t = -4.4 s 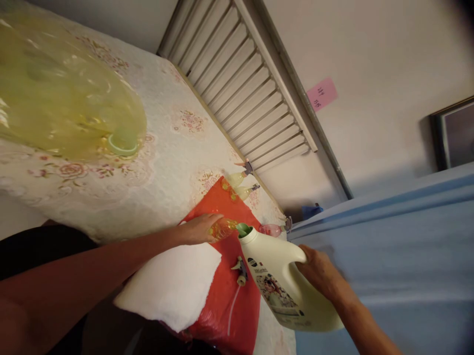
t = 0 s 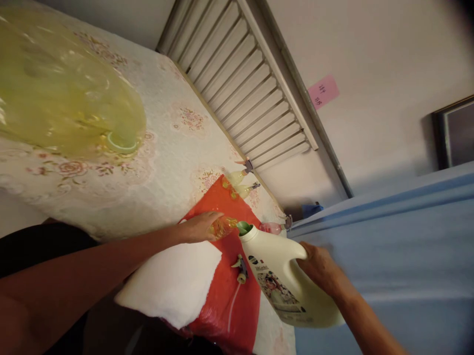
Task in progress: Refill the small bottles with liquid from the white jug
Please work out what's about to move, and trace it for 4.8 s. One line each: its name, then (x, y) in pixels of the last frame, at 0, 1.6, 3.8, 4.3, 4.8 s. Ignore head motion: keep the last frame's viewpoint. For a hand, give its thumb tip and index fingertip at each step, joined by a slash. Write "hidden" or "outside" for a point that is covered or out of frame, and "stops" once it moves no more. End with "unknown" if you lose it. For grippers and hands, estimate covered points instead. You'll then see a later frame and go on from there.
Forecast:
white detergent jug: (284, 275) (285, 274) (256, 220) (246, 216) (236, 214)
small clear yellow bottle: (223, 227) (223, 227) (221, 225) (214, 218) (219, 262)
left hand: (215, 237)/(225, 215) (216, 237)/(226, 215) (219, 235)/(224, 217) (217, 231)/(217, 205) (223, 277)/(222, 244)
right hand: (302, 259)/(296, 259) (303, 259)/(296, 258) (265, 228)/(265, 226) (252, 226)/(254, 222) (250, 241)/(253, 232)

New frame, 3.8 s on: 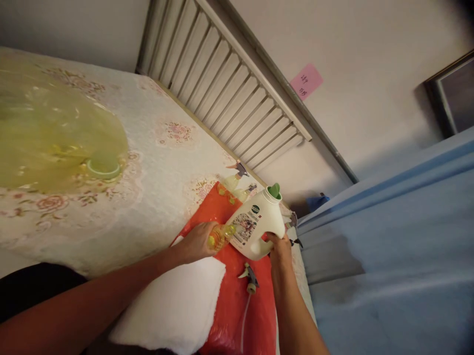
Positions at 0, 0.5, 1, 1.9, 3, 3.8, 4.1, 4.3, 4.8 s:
white detergent jug: (256, 225) (244, 222) (234, 223) stops
small clear yellow bottle: (219, 237) (209, 231) (220, 278) (242, 300) stops
grey trigger spray head with tube: (250, 278) (250, 278) (250, 278) (271, 279) (356, 321) (298, 312) (281, 303) (279, 304) (278, 308)
left hand: (218, 247)/(221, 227) (213, 244)/(210, 217) (225, 295)/(221, 258) (239, 320)/(244, 281) (236, 320)/(242, 280) (238, 324)/(246, 287) (240, 324)/(244, 284) stops
right hand: (267, 232)/(267, 229) (252, 233)/(254, 228) (254, 248)/(256, 237) (271, 278)/(270, 277) (349, 315)/(349, 287) (294, 310)/(298, 276) (276, 307)/(281, 272) (274, 309)/(278, 274) (273, 309)/(276, 277)

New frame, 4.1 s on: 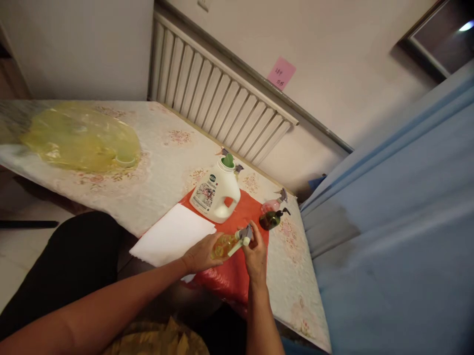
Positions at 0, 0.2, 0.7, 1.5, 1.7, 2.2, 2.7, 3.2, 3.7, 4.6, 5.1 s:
right hand: (240, 238)/(250, 220) (238, 239)/(246, 220) (237, 240)/(243, 221) (239, 239)/(243, 222) (237, 240)/(241, 222) (236, 241)/(240, 224) (231, 240)/(243, 230) (235, 241)/(243, 227) (230, 240)/(235, 238) stops

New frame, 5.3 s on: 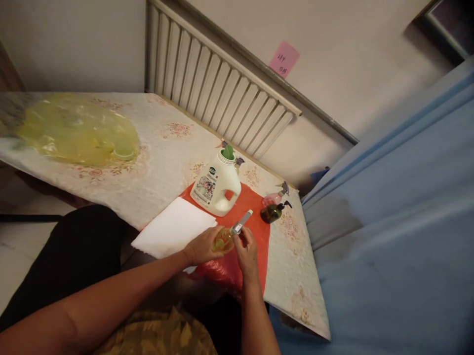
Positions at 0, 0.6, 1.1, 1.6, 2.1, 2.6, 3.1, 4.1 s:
right hand: (235, 234)/(234, 227) (233, 235)/(235, 227) (231, 234)/(235, 227) (233, 234)/(234, 226) (232, 235)/(236, 229) (232, 235)/(236, 229) (232, 235)/(235, 230) (262, 249)/(261, 243)

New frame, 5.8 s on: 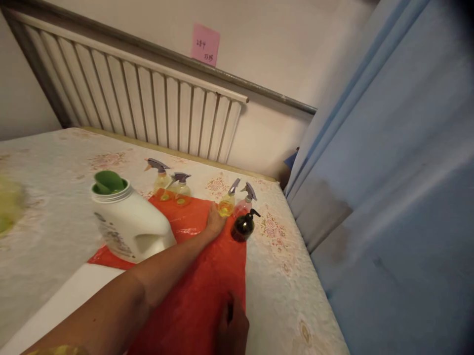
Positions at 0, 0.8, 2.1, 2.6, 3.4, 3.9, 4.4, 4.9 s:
white cloth: (63, 301) (63, 301) (63, 301) outside hidden outside (195, 319) (201, 301)
left hand: (228, 214)/(223, 203) (130, 307)/(137, 279) (173, 351)/(185, 323) (108, 277)/(125, 270) outside outside (203, 270)/(214, 257) (207, 290)/(213, 270)
right hand: (228, 301)/(228, 290) (227, 304)/(228, 291) (229, 304)/(228, 291) (229, 304)/(228, 291) (218, 324)/(214, 307) outside (237, 294)/(240, 274) (213, 295)/(216, 274)

